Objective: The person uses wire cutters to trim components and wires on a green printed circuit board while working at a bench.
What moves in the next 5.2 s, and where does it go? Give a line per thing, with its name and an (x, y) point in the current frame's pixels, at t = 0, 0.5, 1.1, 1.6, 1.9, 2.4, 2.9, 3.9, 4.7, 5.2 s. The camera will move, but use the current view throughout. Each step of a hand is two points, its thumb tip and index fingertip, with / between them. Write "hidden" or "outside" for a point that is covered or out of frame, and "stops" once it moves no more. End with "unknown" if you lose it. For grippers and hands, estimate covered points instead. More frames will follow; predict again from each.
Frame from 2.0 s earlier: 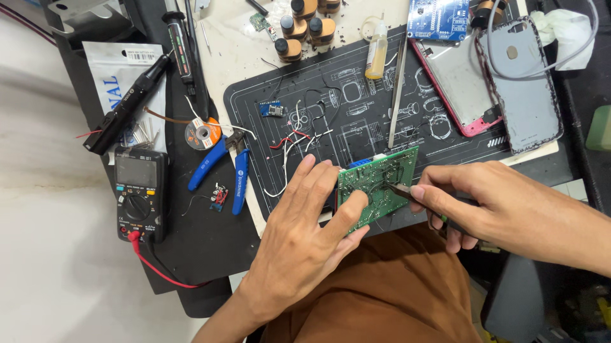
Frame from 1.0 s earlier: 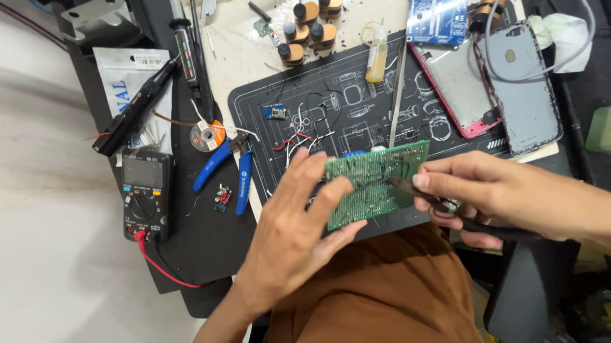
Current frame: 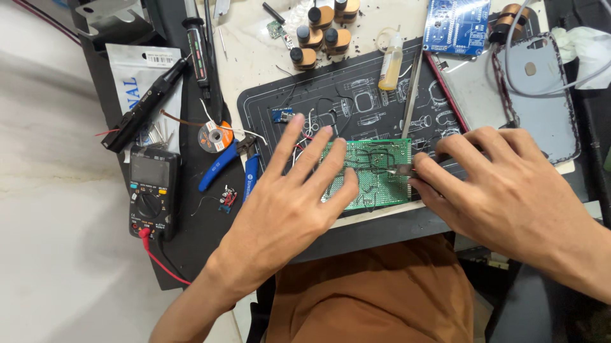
black-handled wire cutters: (420, 173) (423, 168) (415, 165) (395, 164) (393, 162) (422, 156) (420, 169) (442, 170) (425, 168) (427, 171)
left hand: (331, 197)/(343, 174) (332, 200)/(350, 183) (331, 176)/(346, 158) (318, 164)/(338, 145) (318, 166)/(338, 147) (318, 171)/(345, 148) (370, 180)/(368, 154) (359, 168)/(353, 159) (354, 187)/(361, 169) (351, 186)/(358, 169)
right hand: (426, 199)/(426, 160) (423, 193)/(414, 161) (429, 187)/(410, 156) (389, 190)/(386, 156) (407, 180)/(384, 148) (428, 184)/(428, 154) (411, 189)/(412, 154) (430, 179)/(435, 153) (412, 187)/(415, 154) (436, 186)/(415, 154)

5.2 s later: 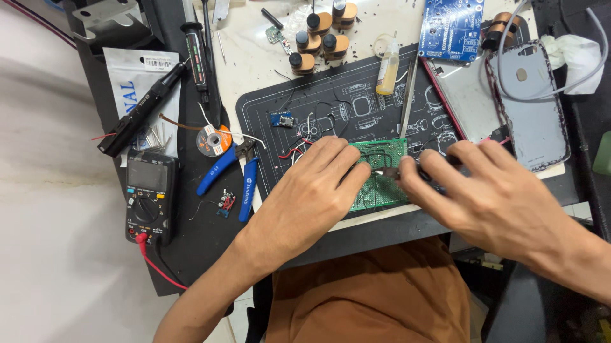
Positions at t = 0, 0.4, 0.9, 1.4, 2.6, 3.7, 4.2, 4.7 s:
black-handled wire cutters: (424, 174) (476, 155) hidden hidden (437, 228) (424, 220) (428, 221) (423, 218)
left hand: (349, 190)/(356, 172) (345, 185)/(357, 163) (347, 191)/(357, 169) (353, 188)/(360, 169) (358, 195)/(362, 180) stops
right hand: (432, 189)/(412, 158) (462, 161)/(479, 143) (459, 157)/(439, 137) (452, 167)/(426, 135) (413, 200)/(419, 229) (386, 191)/(409, 222) (394, 191)/(411, 220) (391, 188)/(408, 218)

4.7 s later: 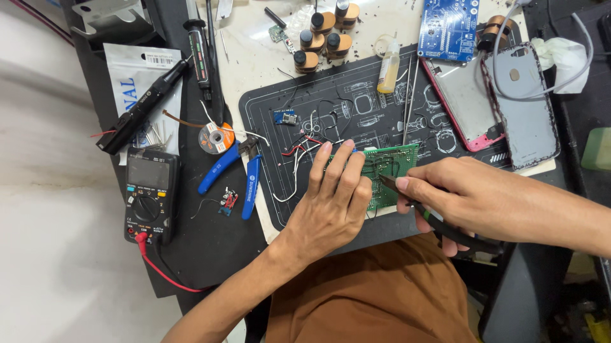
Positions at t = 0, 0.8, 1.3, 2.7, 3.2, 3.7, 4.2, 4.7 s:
black-handled wire cutters: (427, 212) (442, 207) (447, 188) (447, 229) (430, 233) (426, 233) (424, 224) (452, 197)
left hand: (363, 190)/(364, 179) (358, 183)/(363, 171) (372, 185)/(384, 159) (380, 183)/(380, 157) (381, 188)/(373, 175) (382, 192)/(376, 176) (394, 192)/(383, 173) (364, 167)/(363, 156)
right hand: (395, 183)/(412, 213) (421, 179)/(423, 210) (437, 199)/(446, 174) (445, 191)/(425, 228) (433, 200)/(408, 231) (431, 201)/(401, 231) (425, 191)/(406, 219) (448, 184)/(432, 199)

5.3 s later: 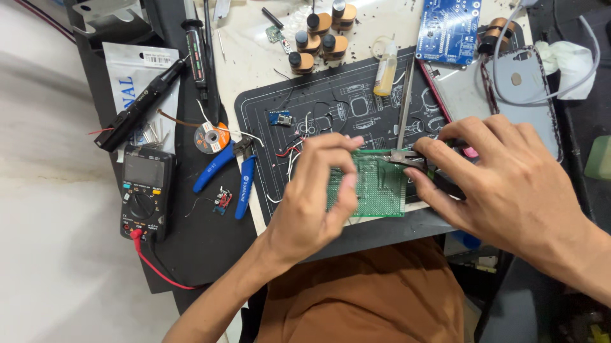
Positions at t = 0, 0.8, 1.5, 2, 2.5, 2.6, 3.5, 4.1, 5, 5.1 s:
green printed circuit board: (362, 183) (358, 186) (375, 192) (396, 201) (387, 192) (386, 191) (382, 192) stops
black-handled wire cutters: (432, 169) (421, 198) (431, 219) (448, 226) (439, 199) (447, 206) (437, 181) (439, 182) (429, 172) (428, 172)
left hand: (349, 178)/(347, 165) (341, 223)/(336, 165) (343, 224)/(351, 198) (346, 216)/(355, 200) (346, 214)/(351, 201) (346, 214)/(351, 201) (364, 233)/(358, 205) (364, 233)/(359, 203) (365, 233)/(358, 198) (365, 233)/(358, 196)
right hand: (419, 180)/(425, 143) (397, 167)/(404, 202) (404, 186)/(424, 222) (423, 186)/(436, 238) (440, 207)/(450, 202) (435, 213)/(443, 188) (422, 209)/(429, 169) (428, 205)/(433, 169) (423, 200)/(430, 160) (423, 199)/(428, 160)

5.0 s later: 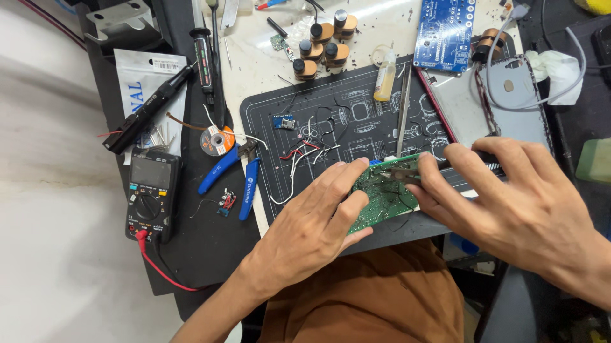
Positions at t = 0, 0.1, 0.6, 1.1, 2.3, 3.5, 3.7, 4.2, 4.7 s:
black-handled wire cutters: (430, 171) (429, 172) (431, 169) (434, 171) (426, 176) (431, 168) (430, 169) (454, 175) (447, 174)
left hand: (368, 232)/(362, 196) (368, 232)/(362, 195) (366, 231)/(360, 193) (366, 232)/(360, 192) (373, 233)/(356, 180) (369, 234)/(363, 189) (369, 234)/(363, 191) (366, 232)/(362, 190) (369, 231)/(364, 199)
right hand: (424, 199)/(430, 160) (424, 198)/(428, 160) (424, 204)/(428, 166) (426, 198)/(438, 173) (413, 199)/(418, 164) (413, 195)/(422, 160) (417, 194)/(429, 163) (425, 187)/(453, 168) (430, 196)/(432, 157)

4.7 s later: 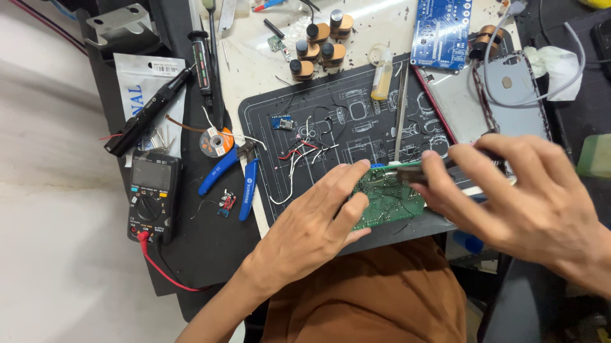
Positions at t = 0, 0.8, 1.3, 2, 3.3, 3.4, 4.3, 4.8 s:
black-handled wire cutters: (445, 171) (428, 159) (428, 155) (425, 155) (445, 178) (446, 179) (455, 189) (442, 189)
left hand: (368, 230)/(362, 197) (368, 235)/(365, 178) (367, 234)/(364, 177) (366, 230)/(357, 176) (372, 241)/(368, 192) (372, 241)/(369, 193) (377, 249)/(369, 193) (376, 244)/(361, 186)
right hand: (428, 194)/(430, 155) (431, 162)/(410, 144) (434, 159)/(413, 138) (422, 179)/(428, 144) (411, 187)/(437, 195) (405, 188)/(430, 195) (410, 201)/(427, 182) (409, 200)/(423, 185)

